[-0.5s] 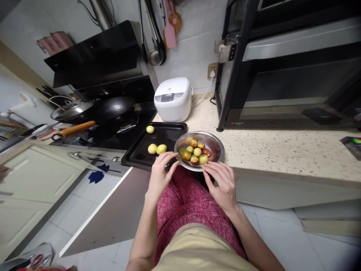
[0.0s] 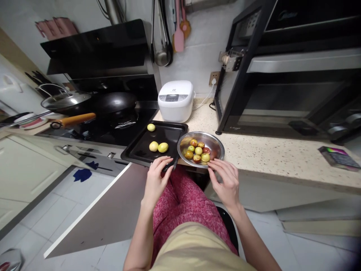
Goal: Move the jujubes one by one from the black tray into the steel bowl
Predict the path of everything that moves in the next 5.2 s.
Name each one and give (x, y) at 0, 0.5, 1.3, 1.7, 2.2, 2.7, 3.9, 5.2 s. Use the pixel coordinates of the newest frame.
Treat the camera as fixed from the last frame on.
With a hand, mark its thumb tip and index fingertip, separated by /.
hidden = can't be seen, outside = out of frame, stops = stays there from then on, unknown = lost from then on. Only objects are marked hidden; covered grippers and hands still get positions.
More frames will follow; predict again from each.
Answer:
large yellow oval fruit: (163, 148) (163, 148) (162, 151) (170, 149) (206, 148) stops
large yellow oval fruit: (153, 146) (153, 146) (153, 146) (153, 146) (153, 146) (153, 146) (160, 141) (196, 142)
left hand: (171, 166)/(174, 160) (158, 167)/(160, 160) (151, 166)/(154, 159) (155, 166)/(157, 159) (164, 167)/(166, 161) (166, 167)/(168, 161) (164, 144)/(164, 138) (195, 148)/(203, 136)
right hand: (210, 169)/(207, 165) (175, 164)/(168, 159) (165, 153)/(161, 148) (171, 153)/(168, 145) (206, 149)/(202, 143) (205, 150)/(204, 140) (214, 162)/(209, 159) (212, 163)/(208, 161)

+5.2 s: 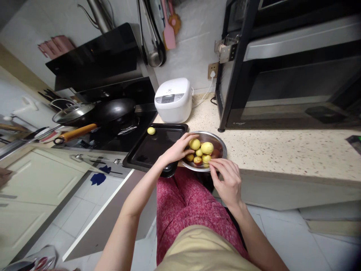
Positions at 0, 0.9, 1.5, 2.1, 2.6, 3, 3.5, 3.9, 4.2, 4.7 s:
large yellow oval fruit: (151, 131) (153, 132) (185, 148) (195, 154) (194, 155) (197, 154) (194, 153) stops
left hand: (194, 150)/(201, 136) (153, 136)/(156, 131) (187, 154)/(187, 144) (199, 159)/(196, 150) (197, 161)/(194, 151) (198, 160)/(197, 151) (195, 160)/(194, 150) (188, 159)/(187, 148) (173, 169)/(174, 165) (177, 179)/(180, 172)
right hand: (212, 166)/(207, 164) (215, 165)/(211, 163) (211, 165)/(208, 164) (212, 166)/(209, 165) (212, 167)/(208, 165) (213, 167)/(209, 165) (212, 167)/(208, 165) (212, 167)/(208, 166) (215, 169)/(210, 166) (222, 173)/(217, 169)

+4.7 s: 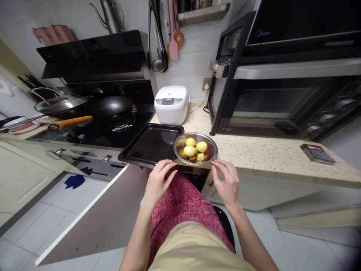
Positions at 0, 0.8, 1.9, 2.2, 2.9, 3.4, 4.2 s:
steel bowl: (195, 149) (195, 148) (164, 142) (162, 140) (164, 137) (166, 135) (173, 129)
large yellow oval fruit: (201, 147) (201, 147) (166, 137) (158, 136) (135, 145) stops
large yellow oval fruit: (191, 142) (191, 142) (151, 145) (150, 147) (137, 152) (128, 153) (128, 153)
large yellow oval fruit: (190, 151) (190, 151) (163, 150) (158, 150) stops
round yellow jujube: (200, 157) (200, 157) (172, 143) (168, 140) hidden hidden (148, 142)
red-brown jujube with yellow patch: hidden hidden hidden hidden (154, 141) (157, 140) (144, 139)
yellow jujube with brown patch: hidden hidden hidden hidden hidden (163, 146) (159, 138)
left hand: (175, 171)/(178, 166) (171, 172)/(174, 165) (164, 167)/(158, 148) (162, 167)/(162, 149) (163, 167)/(162, 150) stops
right hand: (214, 167)/(211, 163) (204, 155)/(204, 157) (175, 139)/(173, 139) (170, 134)/(170, 135) (171, 127)/(172, 130) (171, 124)/(174, 126) (174, 117)/(176, 118)

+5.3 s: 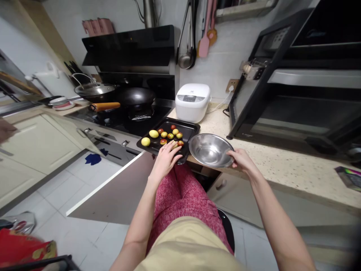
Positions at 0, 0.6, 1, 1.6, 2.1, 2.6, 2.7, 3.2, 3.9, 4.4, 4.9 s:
dark red jujube: (180, 143) (183, 142) (194, 154) (205, 167) (213, 149) stops
yellow-green jujube: (179, 135) (179, 135) (179, 135) (179, 135) (179, 135) (179, 135) (179, 135) (179, 135) (180, 134) (197, 138) (204, 147)
left hand: (181, 156)/(182, 147) (183, 144)/(185, 143) (197, 156)/(196, 148) (206, 173)/(206, 159) (186, 165)/(191, 149) (186, 162)/(193, 149) (187, 163)/(193, 149) (174, 149)/(175, 141) (180, 137)/(186, 135) (197, 141)/(202, 137) (201, 148)/(207, 148)
right hand: (223, 152)/(229, 156) (245, 171)/(238, 165) (211, 176)/(208, 166) (208, 171)/(208, 159) (212, 153)/(211, 151) (214, 149)/(211, 146) (216, 149)/(213, 146) (211, 176)/(207, 172) (213, 179)/(208, 175) (215, 179)/(209, 175) (219, 180)/(213, 174)

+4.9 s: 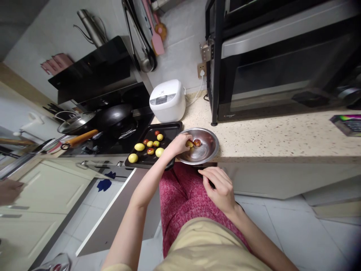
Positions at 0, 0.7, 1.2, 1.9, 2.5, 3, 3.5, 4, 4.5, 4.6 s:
red and yellow mottled jujube: (151, 151) (151, 151) (151, 151) (179, 164) (189, 157) (203, 150) stops
left hand: (187, 146)/(193, 144) (187, 145)/(192, 137) (153, 154)/(154, 148) (184, 168)/(180, 160) (185, 172)/(186, 160) (189, 172)/(191, 158) unknown
right hand: (206, 176)/(197, 173) (207, 176)/(198, 173) (204, 176)/(195, 173) (187, 177)/(181, 167) (193, 163)/(188, 153) (205, 152)/(199, 149) (202, 149)/(199, 145) (203, 160)/(199, 156) (204, 167)/(198, 160) (205, 166)/(198, 160)

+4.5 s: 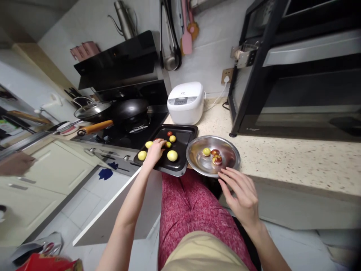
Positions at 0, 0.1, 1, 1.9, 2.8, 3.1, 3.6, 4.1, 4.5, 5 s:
round yellow jujube: (162, 145) (162, 144) (203, 154) (210, 161) stops
red-brown jujube with yellow patch: (158, 141) (158, 141) (158, 141) (158, 141) (162, 142) (170, 140) (201, 154) stops
left hand: (164, 149)/(168, 143) (163, 149)/(168, 144) (200, 158)/(206, 157) (187, 153)/(190, 148) (160, 146)/(166, 143) (171, 145)/(174, 139) (199, 157)/(204, 155) (200, 159)/(203, 156) (170, 146)/(178, 141) (166, 151)/(173, 147)

